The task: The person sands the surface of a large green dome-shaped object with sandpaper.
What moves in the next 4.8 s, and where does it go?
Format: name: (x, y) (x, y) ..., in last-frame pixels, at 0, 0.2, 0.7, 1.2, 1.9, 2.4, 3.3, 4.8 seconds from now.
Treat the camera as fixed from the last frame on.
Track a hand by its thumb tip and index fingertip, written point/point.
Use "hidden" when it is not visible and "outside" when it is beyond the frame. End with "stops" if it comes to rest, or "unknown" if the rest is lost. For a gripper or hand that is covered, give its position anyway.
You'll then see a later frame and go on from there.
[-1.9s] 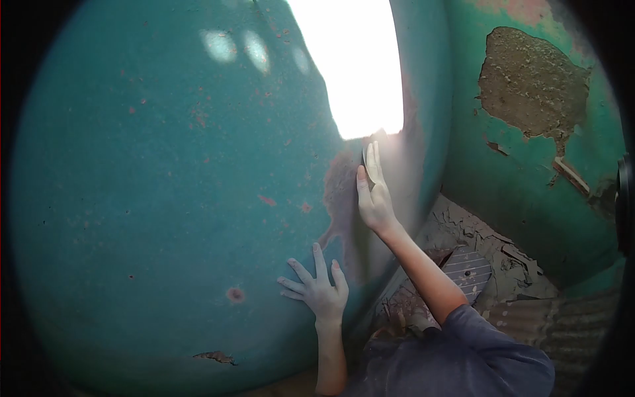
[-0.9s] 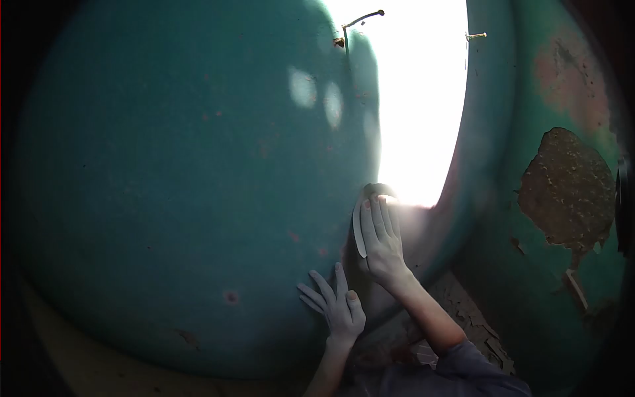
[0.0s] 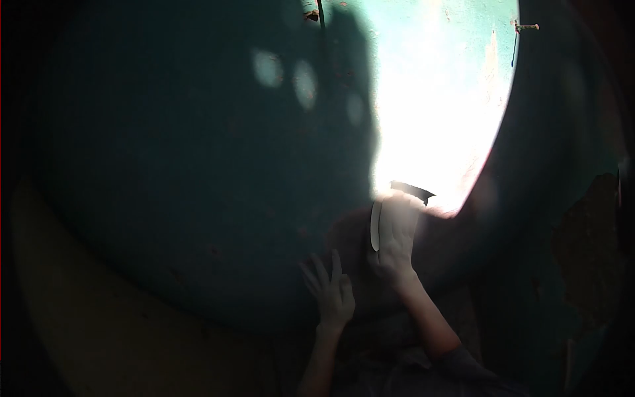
sheet of sandpaper: (394, 212) (386, 235) (375, 209) (335, 190) (272, 251) (256, 252) (225, 189) (199, 126)
left hand: (345, 276)/(334, 253) (345, 278)/(333, 253) (319, 284)/(302, 260) (249, 283)/(233, 258) (254, 279)/(240, 255) (258, 281)/(248, 257) (165, 172)/(140, 132) (143, 184)/(110, 154)
right hand: (372, 233)/(382, 201) (364, 251)/(372, 223) (342, 230)/(360, 199) (299, 217)/(323, 184) (266, 276)/(256, 246) (257, 265)/(239, 236) (239, 209)/(207, 179) (207, 180)/(172, 128)

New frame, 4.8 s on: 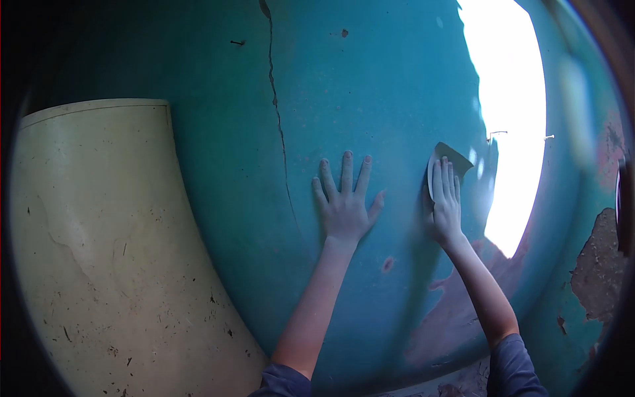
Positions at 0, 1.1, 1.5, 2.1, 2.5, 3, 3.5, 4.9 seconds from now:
sheet of sandpaper: (446, 172) (407, 219) (419, 210) (412, 200) (412, 191) (442, 172) (439, 182) (446, 235)
right hand: (425, 204)/(429, 167) (409, 230)/(407, 201) (411, 232)/(411, 202) (404, 226)/(403, 190) (399, 217)/(408, 179) (421, 202)/(434, 167) (422, 216)/(427, 181) (421, 249)/(442, 230)

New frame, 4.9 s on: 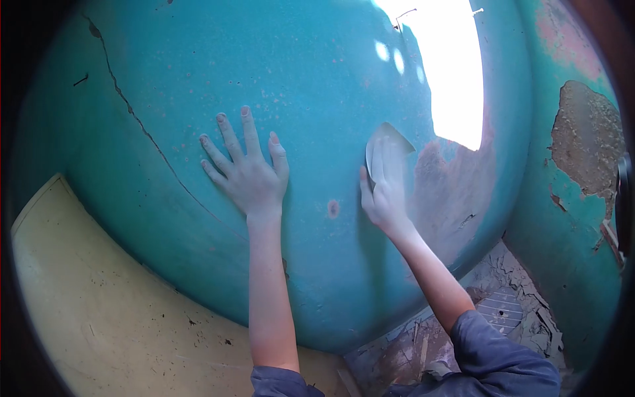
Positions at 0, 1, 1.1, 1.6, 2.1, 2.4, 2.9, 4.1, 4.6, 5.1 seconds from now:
sheet of sandpaper: (386, 152) (399, 190) (399, 189) (413, 207) (413, 217) (418, 206) (422, 200) (416, 213) (409, 231) (422, 228)
right hand: (363, 178)/(379, 147) (379, 211)/(389, 185) (379, 210)/(390, 184) (401, 219)/(410, 196) (405, 229)/(410, 206) (406, 220)/(413, 196) (407, 214)/(418, 192) (400, 231)/(408, 207) (393, 242)/(407, 225) (408, 237)/(420, 222)

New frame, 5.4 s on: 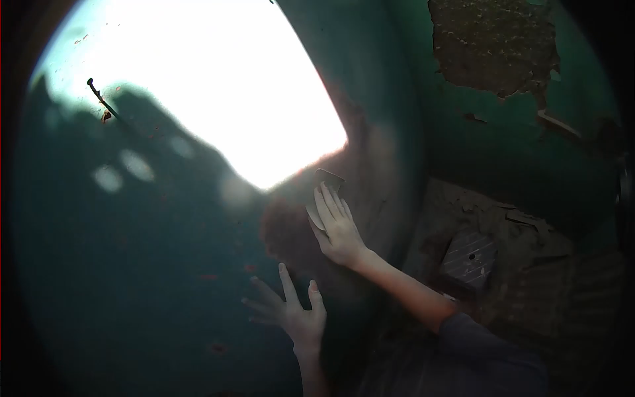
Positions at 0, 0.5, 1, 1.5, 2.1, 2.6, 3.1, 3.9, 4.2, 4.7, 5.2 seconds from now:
sheet of sandpaper: (324, 198) (329, 217) (327, 199) (325, 195) (316, 279) (316, 294) (299, 301) (294, 303) (306, 286) (292, 319) (278, 325)
left hand: (312, 285)/(280, 267) (311, 264)/(279, 253) (319, 265)/(285, 255) (313, 295)/(280, 286) (293, 337)/(263, 329) (297, 333)/(268, 323) (306, 335)/(277, 326) (307, 280)/(276, 312) (318, 265)/(296, 286) (299, 298)/(285, 315) (290, 299)/(271, 315)
right hand: (316, 234)/(319, 199) (325, 238)/(313, 210) (326, 230)/(311, 203) (325, 224)/(309, 197) (315, 291)/(303, 268) (320, 312)/(304, 290) (307, 320)/(284, 308) (303, 224)/(280, 233) (302, 226)/(281, 236) (299, 229)/(284, 239) (299, 230)/(289, 239)

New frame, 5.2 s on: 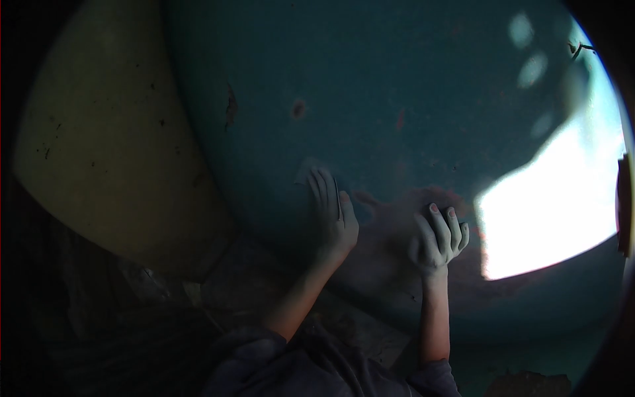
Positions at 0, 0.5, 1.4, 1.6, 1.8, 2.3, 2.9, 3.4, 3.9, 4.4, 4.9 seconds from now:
sheet of sandpaper: (317, 182) (353, 209) (329, 166) (352, 210) (318, 161) (354, 216) (341, 199) (332, 190) (330, 184) (328, 191) (326, 183)
left hand: (347, 200)/(329, 175) (370, 217)/(356, 189) (363, 192)/(345, 161) (373, 218)/(358, 189) (357, 185)/(335, 154) (378, 231)/(369, 202) (368, 213)/(354, 183) (358, 201)/(343, 170) (362, 204)/(347, 174) (357, 201)/(342, 172) (359, 198)/(341, 169)
right hand: (426, 225)/(419, 214) (428, 226)/(420, 217) (422, 230)/(419, 218) (425, 229)/(419, 215) (424, 229)/(419, 215) (418, 228)/(414, 215) (413, 229)/(411, 217) (413, 230)/(411, 216) (411, 230)/(409, 216) (409, 226)/(408, 212) (407, 226)/(407, 212)

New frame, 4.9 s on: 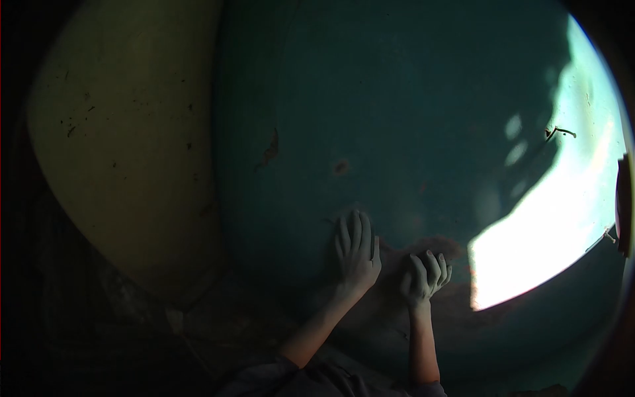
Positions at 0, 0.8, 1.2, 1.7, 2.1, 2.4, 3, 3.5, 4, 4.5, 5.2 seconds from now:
sheet of sandpaper: (352, 230) (366, 258) (364, 256) (360, 246) (376, 237) (375, 245) (367, 255) (382, 256) (372, 249) (373, 249) (379, 248)
left hand: (378, 244)/(366, 220) (382, 264)/(375, 240) (381, 261)/(373, 238) (380, 261)/(377, 237) (386, 262)/(396, 229) (358, 263)/(384, 238) (338, 251)/(357, 236) (344, 247)/(363, 235) (331, 220)/(348, 204) (333, 218)/(347, 199) unknown
right hand: (414, 267)/(415, 255) (414, 269)/(414, 257) (413, 269)/(413, 257) (405, 272)/(405, 260) (384, 259)/(394, 246) (376, 256)/(398, 250) (357, 266)/(377, 273) (344, 243)/(376, 245) (352, 245)/(376, 240) (349, 244)/(376, 238) (353, 242)/(380, 238)

